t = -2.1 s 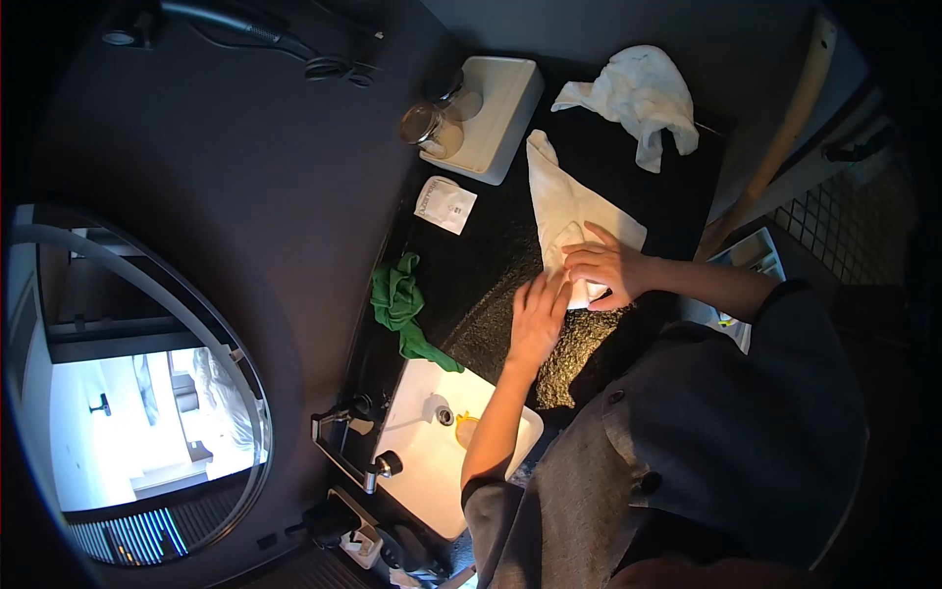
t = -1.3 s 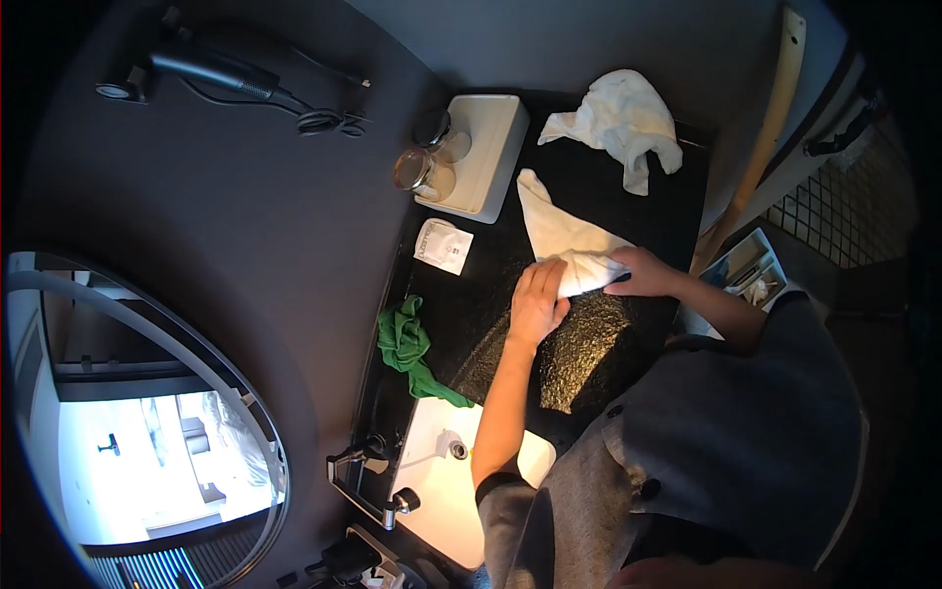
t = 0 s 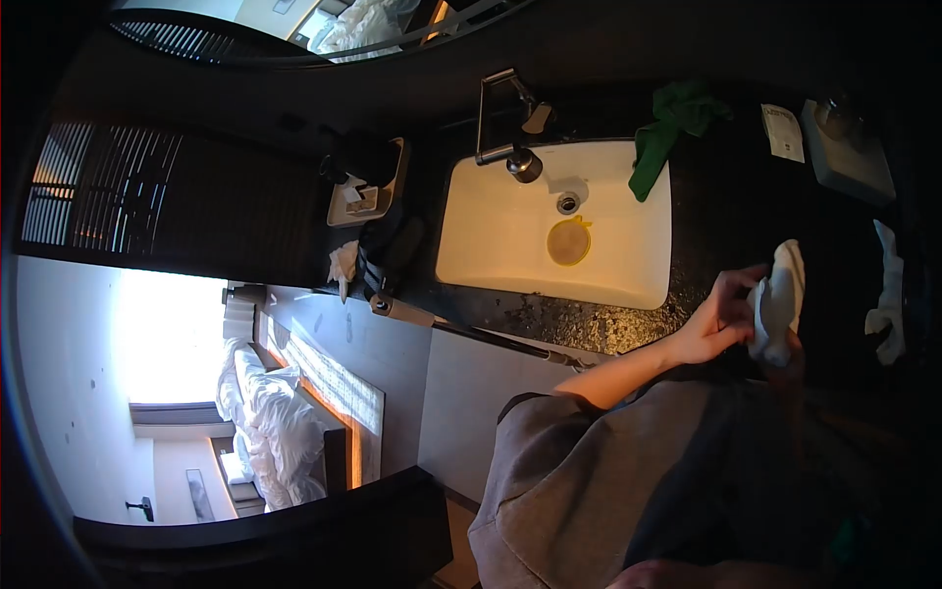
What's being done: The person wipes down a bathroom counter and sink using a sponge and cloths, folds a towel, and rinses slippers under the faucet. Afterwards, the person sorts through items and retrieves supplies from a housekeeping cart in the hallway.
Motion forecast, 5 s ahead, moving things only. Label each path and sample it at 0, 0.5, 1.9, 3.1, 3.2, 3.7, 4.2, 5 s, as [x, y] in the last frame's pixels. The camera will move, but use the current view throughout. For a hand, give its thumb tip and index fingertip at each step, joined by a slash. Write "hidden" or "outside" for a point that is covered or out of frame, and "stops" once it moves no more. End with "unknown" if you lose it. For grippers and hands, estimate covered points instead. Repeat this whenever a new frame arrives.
white hand towel: [779, 302] [726, 311] [730, 339] hidden hidden hidden hidden hidden
long-handled metal mop: [478, 333] [478, 333] [478, 333] [478, 333] [478, 333] [482, 380] [394, 379] [383, 311]
left hand: [748, 321]/[760, 296] [718, 348]/[723, 339] [706, 395]/[719, 380] [547, 333]/[509, 337] [493, 331]/[449, 355] [454, 360]/[467, 369] [359, 357]/[364, 372] [351, 282]/[343, 272]
right hand: [788, 331]/[766, 310] [708, 369]/[732, 331] [730, 344]/[737, 350] unknown

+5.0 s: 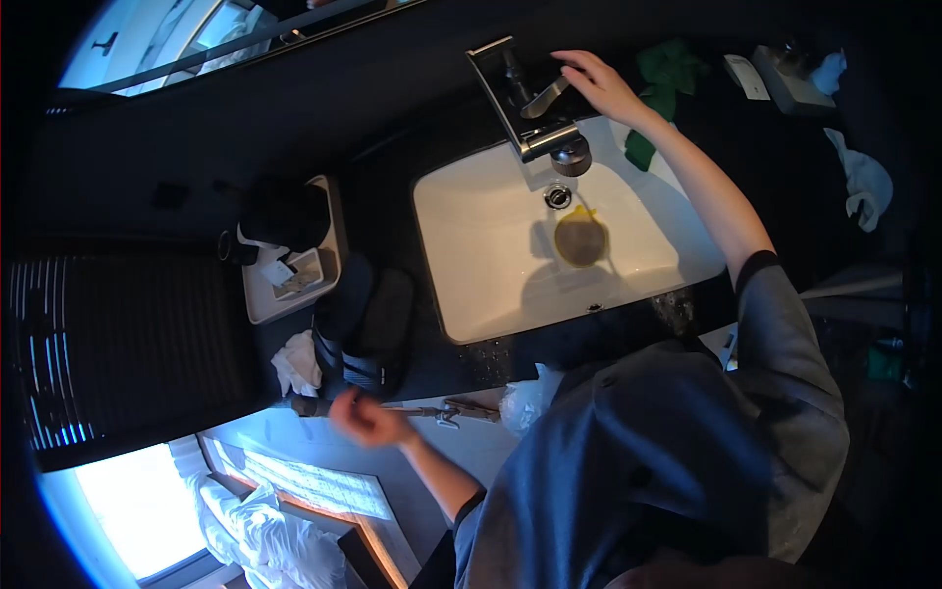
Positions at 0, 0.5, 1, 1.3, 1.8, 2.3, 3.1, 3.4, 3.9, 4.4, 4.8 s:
round yellow-edged sponge: [580, 239] [569, 251] [461, 333] [485, 323] [484, 323] [485, 322] [483, 324] [484, 325] [497, 328] [672, 242] [702, 155]
green cloth: [665, 80] [665, 80] [665, 80] [665, 80] [665, 80] [666, 81] [735, 98] stops
chrome swivel faucet: [523, 107] [522, 110] [515, 109] [532, 109] [545, 103] [545, 103] [542, 101] [509, 107] [499, 114] stops
left hand: [361, 399]/[345, 391] [560, 268]/[560, 261] [477, 351]/[473, 344] [485, 352]/[478, 345] [486, 350]/[480, 340] [489, 348]/[482, 335] [488, 351]/[482, 340] [488, 353]/[484, 341] [486, 355]/[477, 329] [674, 260]/[677, 231] [716, 166]/[719, 148]
right hand: [565, 74]/[555, 56] [556, 86]/[548, 81] [556, 166]/[556, 120] [583, 142]/[582, 114] [631, 105]/[622, 78] [681, 80]/[682, 70] [594, 134]/[591, 114] [539, 151]/[546, 137] [554, 102]/[550, 95] [745, 155]/[748, 132] [764, 171]/[769, 148]

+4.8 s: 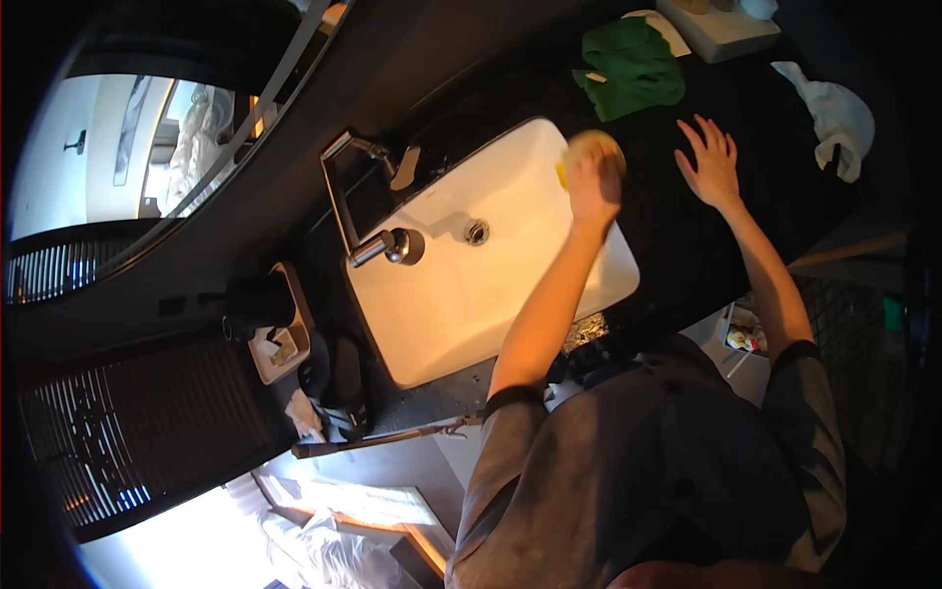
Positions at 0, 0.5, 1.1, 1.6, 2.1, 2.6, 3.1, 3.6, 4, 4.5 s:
round yellow-edged sponge: [592, 162] [628, 287] [573, 274] [538, 273] [483, 192] [481, 181] [466, 324] [584, 282] [611, 310] [608, 326]
left hand: [607, 173]/[607, 150] [638, 316]/[651, 285] [582, 290]/[580, 260] [535, 280]/[538, 259] [496, 213]/[497, 192] [483, 201]/[493, 185] [470, 338]/[477, 325] [592, 286]/[594, 272] [620, 326]/[626, 298] [609, 344]/[613, 320]

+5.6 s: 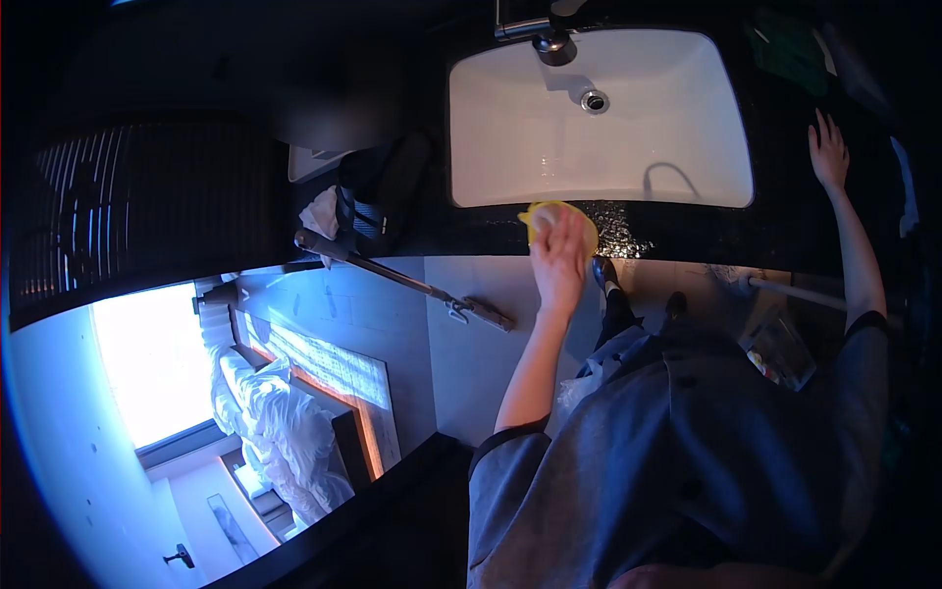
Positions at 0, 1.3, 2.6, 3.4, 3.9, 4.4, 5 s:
round yellow-edged sponge: [559, 231] [462, 238] [447, 100] [454, 225] [476, 199] [637, 189] [793, 425]
chrome swivel faucet: [527, 24] [527, 24] [527, 24] outside [533, 1] outside outside
pair of black slippers: [383, 191] [380, 185] [653, 129] [578, 126] stops
left hand: [563, 241]/[563, 215] [464, 255]/[457, 231] [441, 104]/[441, 86] [460, 238]/[455, 219] [465, 200]/[466, 183] [644, 193]/[647, 167] [769, 239]/[768, 226]
right hand: [811, 129]/[819, 110] [358, 195]/[361, 185] [642, 99]/[642, 97] [592, 22]/[608, 8] [607, 21]/[608, 18] [676, 222]/[672, 223] [796, 428]/[789, 431]

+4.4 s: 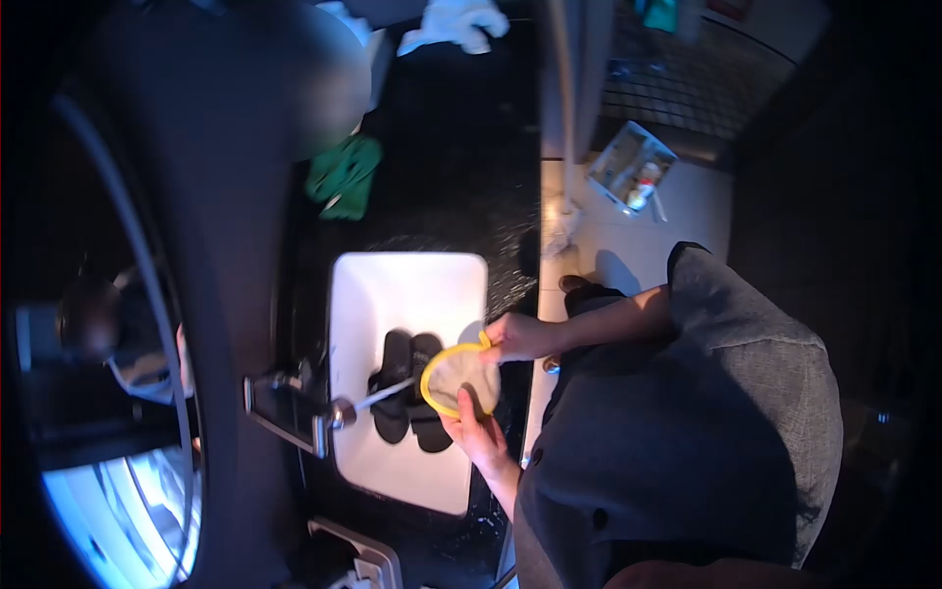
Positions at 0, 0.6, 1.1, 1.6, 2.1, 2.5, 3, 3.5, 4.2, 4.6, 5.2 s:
round yellow-edged sponge: [461, 381] [678, 151] [623, 115] hidden hidden hidden hidden hidden hidden hidden hidden
green cloth: [343, 175] [343, 175] [343, 175] [335, 177] [313, 261] [322, 347] [396, 212] [494, 327] [462, 552] [452, 547] [452, 539]
left hand: [458, 393]/[439, 379] [498, 260]/[490, 254] [473, 237]/[462, 231] [465, 282]/[448, 274] [434, 337]/[420, 331] [435, 364]/[416, 360] [464, 335]/[443, 326] [522, 430]/[511, 425] [471, 547]/[456, 578] [455, 561]/[440, 577] [427, 561]/[420, 584]
right hand: [486, 361]/[488, 359] [679, 148]/[684, 155] [630, 96]/[638, 93] [359, 170]/[328, 142] [320, 264]/[289, 240] [319, 329]/[292, 334] [434, 186]/[399, 199] [541, 325]/[488, 334] [471, 560]/[454, 558] [469, 488]/[461, 489] [418, 440]/[416, 444]

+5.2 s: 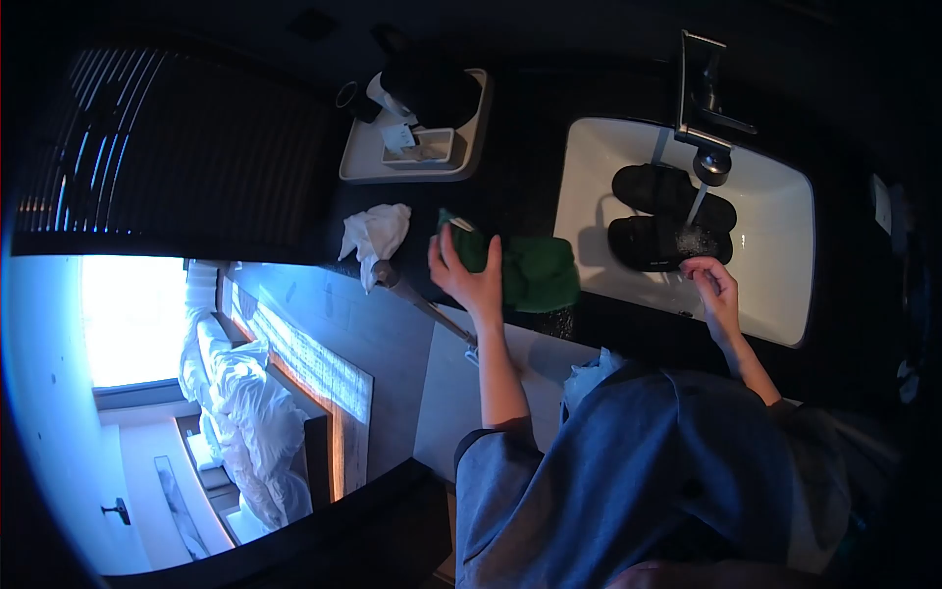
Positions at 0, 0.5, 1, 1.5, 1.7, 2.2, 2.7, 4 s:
green cloth: [518, 269] [558, 160] [579, 124] [668, 122] [626, 150] [726, 264] [792, 148] [744, 129]
left hand: [498, 246]/[455, 235] [549, 126]/[519, 107] [572, 82]/[543, 67] [676, 121]/[681, 100] [608, 139]/[618, 123] [716, 273]/[724, 241] [754, 140]/[757, 122] [718, 118]/[720, 109]
right hand: [696, 273]/[688, 267] [722, 239]/[718, 228] [759, 183]/[765, 167] [747, 177]/[746, 166] [730, 230]/[723, 220] [762, 267]/[755, 252] [777, 127]/[797, 116] [751, 112]/[763, 98]

